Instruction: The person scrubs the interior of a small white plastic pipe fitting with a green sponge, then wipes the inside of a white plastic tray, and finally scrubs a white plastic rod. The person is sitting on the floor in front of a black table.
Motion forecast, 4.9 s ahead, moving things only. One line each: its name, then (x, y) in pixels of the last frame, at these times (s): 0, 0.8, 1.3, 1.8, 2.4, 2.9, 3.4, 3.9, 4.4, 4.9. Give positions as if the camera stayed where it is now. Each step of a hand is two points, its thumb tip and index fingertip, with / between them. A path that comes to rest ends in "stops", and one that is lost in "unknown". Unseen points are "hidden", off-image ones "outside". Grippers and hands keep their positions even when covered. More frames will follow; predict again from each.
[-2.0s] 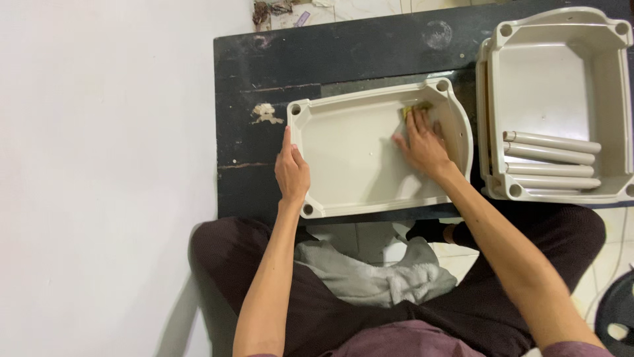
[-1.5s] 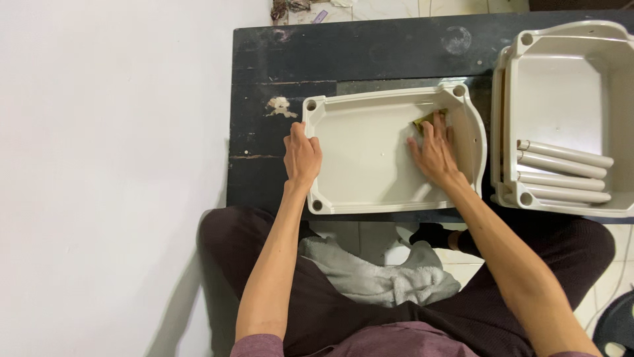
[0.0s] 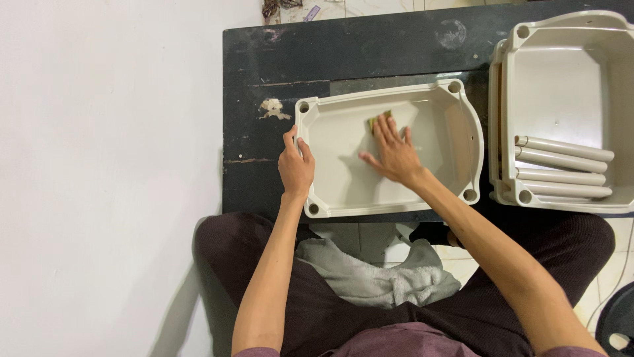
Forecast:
green scouring sponge: (380, 122) (418, 114) (405, 113) (368, 129) (388, 123) (328, 132) (325, 124) (321, 138) (341, 144) (321, 153)
left hand: (301, 140)/(297, 130) (302, 139)/(297, 128) (300, 140)/(296, 129) (295, 139)/(297, 128) (296, 140)/(297, 128) (294, 139)/(297, 126) (296, 141)/(300, 128) (299, 134)/(297, 119) (305, 160)/(304, 149) (301, 157)/(304, 146)
right hand: (362, 152)/(377, 117) (393, 141)/(410, 115) (381, 145)/(395, 114) (357, 163)/(365, 132) (368, 162)/(384, 126) (329, 165)/(328, 133) (322, 155)/(323, 129) (331, 164)/(321, 141) (352, 151)/(344, 144) (326, 160)/(319, 154)

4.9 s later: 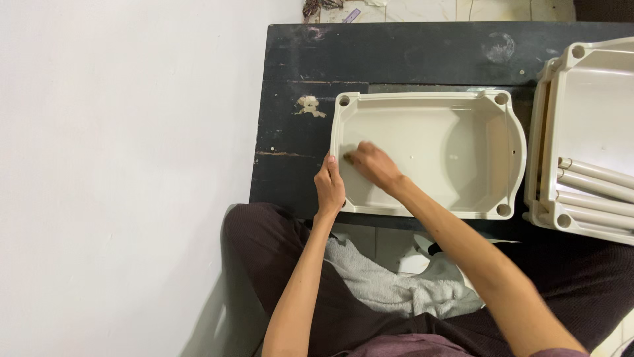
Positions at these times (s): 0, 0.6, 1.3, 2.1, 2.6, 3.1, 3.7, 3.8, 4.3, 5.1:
green scouring sponge: (350, 157) (351, 169) (374, 162) (384, 148) (387, 127) (367, 124) (353, 153) (380, 131) (423, 135) (368, 178)
left hand: (332, 159)/(335, 148) (330, 156)/(333, 149) (330, 158)/(333, 152) (330, 160)/(340, 175) (331, 160)/(340, 166) (332, 159)/(338, 158) (331, 158)/(340, 167) (331, 159)/(339, 162) (334, 159)/(342, 170) (333, 158)/(341, 169)
right hand: (354, 164)/(348, 157) (356, 173)/(349, 170) (377, 166)/(372, 161) (386, 156)/(380, 149) (367, 156)/(378, 126) (354, 156)/(359, 128) (360, 178)/(354, 153) (377, 162)/(374, 138) (415, 157)/(411, 138) (375, 181)/(366, 179)

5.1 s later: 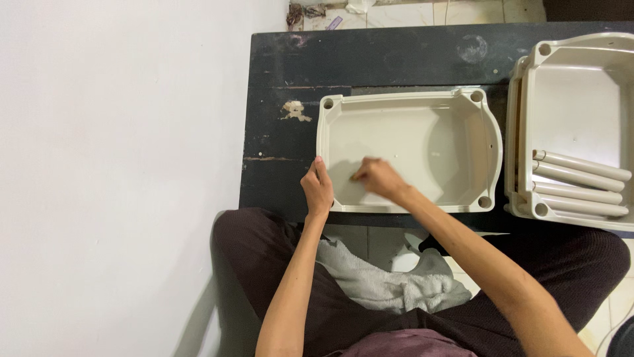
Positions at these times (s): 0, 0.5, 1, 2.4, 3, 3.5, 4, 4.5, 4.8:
green scouring sponge: (356, 177) (353, 183) (353, 198) (391, 159) (426, 159) (401, 151) (424, 145) (442, 150) (450, 136)
left hand: (319, 158)/(329, 169) (318, 158)/(328, 169) (317, 157)/(328, 173) (318, 158)/(329, 172) (368, 180)/(368, 163) (373, 181)/(364, 160) (372, 181)/(365, 160) (369, 183)/(365, 164) (370, 183)/(369, 165)
right hand: (362, 179)/(354, 178) (353, 188)/(356, 185) (360, 202)/(352, 200) (395, 161)/(392, 159) (414, 172)/(425, 158) (379, 176)/(393, 149) (397, 167)/(422, 143) (407, 170)/(438, 147) (418, 151)/(449, 135)

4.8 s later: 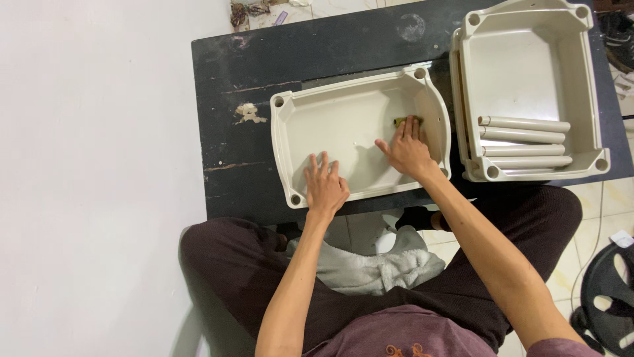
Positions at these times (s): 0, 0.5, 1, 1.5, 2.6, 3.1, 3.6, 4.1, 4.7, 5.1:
green scouring sponge: (406, 122) (408, 145) (409, 156) (395, 162) (369, 153) (380, 140) (403, 166) (399, 157) (369, 149) (409, 134)
right hand: (379, 141)/(406, 121) (418, 151)/(417, 151) (421, 159)/(413, 157) (400, 163)/(398, 165) (377, 158)/(370, 153) (385, 145)/(381, 139) (404, 167)/(404, 165) (407, 157)/(400, 153) (374, 157)/(372, 149) (412, 148)/(409, 137)

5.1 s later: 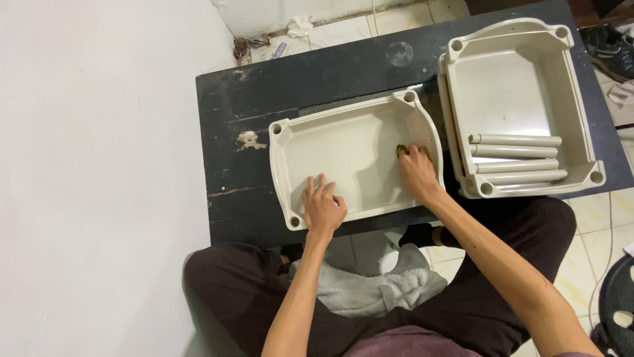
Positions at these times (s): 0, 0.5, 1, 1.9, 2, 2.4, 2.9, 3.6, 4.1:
green scouring sponge: (402, 151) (407, 163) (407, 163) (407, 163) (407, 163) (407, 163) (385, 173) (411, 161) (385, 199)
white plastic rod: (514, 140) (514, 140) (515, 141) (505, 134) (492, 134) (392, 156) (370, 172) (387, 181) (392, 194)
left hand: (335, 198)/(333, 185) (337, 197)/(333, 186) (364, 194)/(361, 184) (424, 186)/(427, 169) (426, 187)/(426, 166) (400, 185)/(391, 167) (365, 195)/(372, 178) (380, 223)/(375, 183) (385, 228)/(376, 190)
right hand: (406, 164)/(403, 153) (440, 168)/(440, 159) (504, 152)/(496, 132) (492, 141)/(486, 124) (480, 142)/(479, 123) (405, 157)/(399, 146) (389, 188)/(386, 180) (417, 179)/(414, 168) (396, 206)/(388, 200)

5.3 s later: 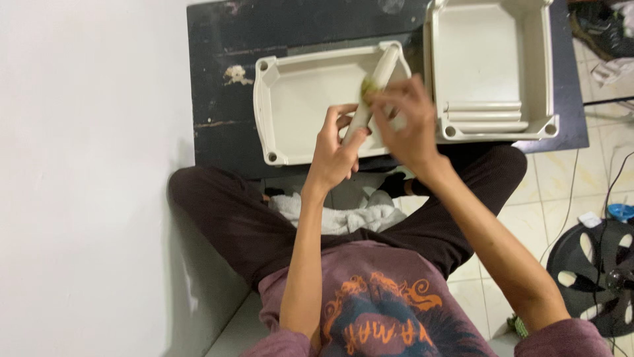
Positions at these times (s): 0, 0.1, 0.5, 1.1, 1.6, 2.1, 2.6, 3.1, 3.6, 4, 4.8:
green scouring sponge: (369, 89) (365, 109) (369, 110) (387, 109) (369, 126) (354, 134) (365, 117) (377, 100) (389, 83) hidden hidden
white plastic rod: (371, 97) (369, 102) (366, 107) (371, 110) (369, 107) (359, 112) (367, 117) (356, 109) (372, 113) (373, 111) (368, 111)
left hand: (363, 132)/(356, 111) (358, 126)/(360, 106) (355, 126)/(359, 105) (360, 136)/(359, 113) (352, 135)/(353, 111) (353, 135)/(355, 115) (368, 150)/(358, 115) (358, 144)/(346, 110) (359, 142)/(360, 111) (367, 141)/(359, 113) (361, 141)/(363, 120)
right hand: (374, 106)/(369, 98) (365, 115)/(363, 106) (374, 117)/(376, 98) (389, 100)/(381, 89) (377, 124)/(364, 114) (363, 135)/(354, 125) (369, 135)/(358, 126) (366, 119)/(355, 109) (389, 96)/(385, 82) (389, 99)/(383, 87) (382, 103)/(371, 94)

